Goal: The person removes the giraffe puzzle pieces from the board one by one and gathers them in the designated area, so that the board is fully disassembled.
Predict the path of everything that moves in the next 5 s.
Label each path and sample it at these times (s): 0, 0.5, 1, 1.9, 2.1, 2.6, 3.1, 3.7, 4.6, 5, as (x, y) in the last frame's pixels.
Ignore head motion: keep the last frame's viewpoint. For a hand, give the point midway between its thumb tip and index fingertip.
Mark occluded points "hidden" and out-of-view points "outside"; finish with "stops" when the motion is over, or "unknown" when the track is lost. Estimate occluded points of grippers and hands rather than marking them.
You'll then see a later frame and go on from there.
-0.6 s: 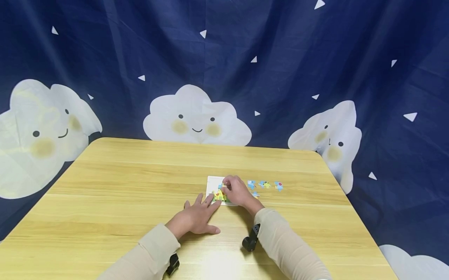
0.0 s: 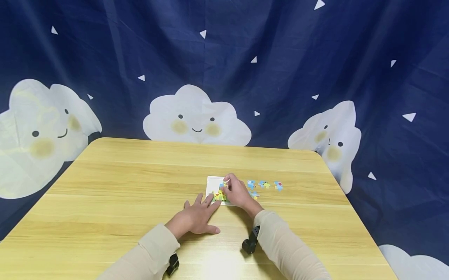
yellow and blue giraffe-body puzzle piece: (222, 187) (231, 184) (248, 184) (264, 195) (265, 196) (265, 196) hidden hidden (266, 196) (266, 196)
right hand: (221, 186) (230, 179) (248, 180) (263, 191) (264, 193) (266, 194) (259, 189) (237, 189) (226, 193) (227, 192)

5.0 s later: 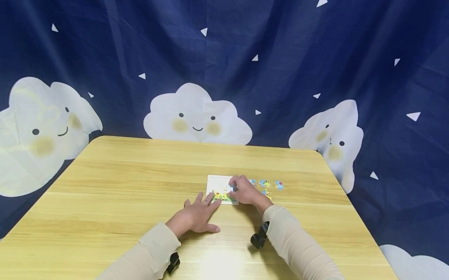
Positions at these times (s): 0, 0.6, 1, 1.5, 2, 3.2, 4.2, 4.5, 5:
light blue puzzle piece with green edge: (231, 188) (230, 188) (231, 187) (247, 185) (264, 188) (281, 195) stops
right hand: (227, 191) (227, 190) (230, 187) (244, 186) (262, 188) (280, 195) (247, 186) (228, 187) (215, 192)

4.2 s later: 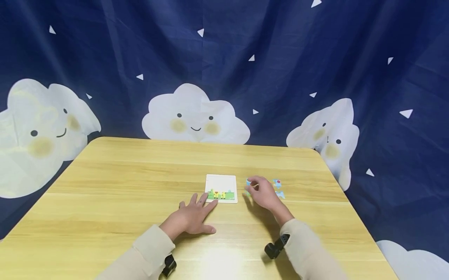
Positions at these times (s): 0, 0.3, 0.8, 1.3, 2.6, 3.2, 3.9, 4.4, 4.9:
green corner puzzle piece with yellow patch: (211, 194) (211, 194) (211, 194) (212, 195) (211, 193) (222, 189) (244, 201) (252, 207) (253, 206)
right hand: (245, 185) (227, 185) (214, 191) (211, 193) (211, 192) (222, 186) (243, 199) (253, 206) (255, 204)

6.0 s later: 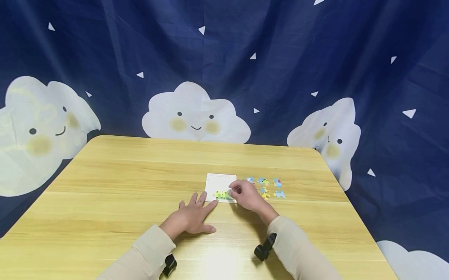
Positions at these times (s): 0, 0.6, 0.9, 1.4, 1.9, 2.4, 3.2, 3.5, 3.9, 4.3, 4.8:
yellow and green giraffe-legs puzzle piece: (221, 195) (220, 195) (220, 195) (219, 194) (220, 194) (230, 188) (256, 193) (260, 198) (267, 204) stops
right hand: (227, 192) (222, 195) (221, 196) (221, 195) (222, 194) (231, 189) (258, 193) (263, 197) (268, 204) (269, 206) (264, 200)

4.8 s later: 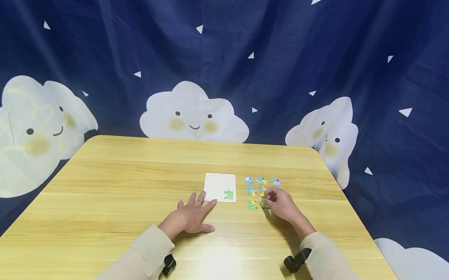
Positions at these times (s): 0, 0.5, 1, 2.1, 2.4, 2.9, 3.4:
green grass corner puzzle piece: (229, 194) (229, 194) (229, 194) (228, 192) (234, 191) (260, 191) (276, 197)
right hand: (262, 200) (246, 194) (231, 192) (227, 191) (233, 188) (257, 190) (273, 195)

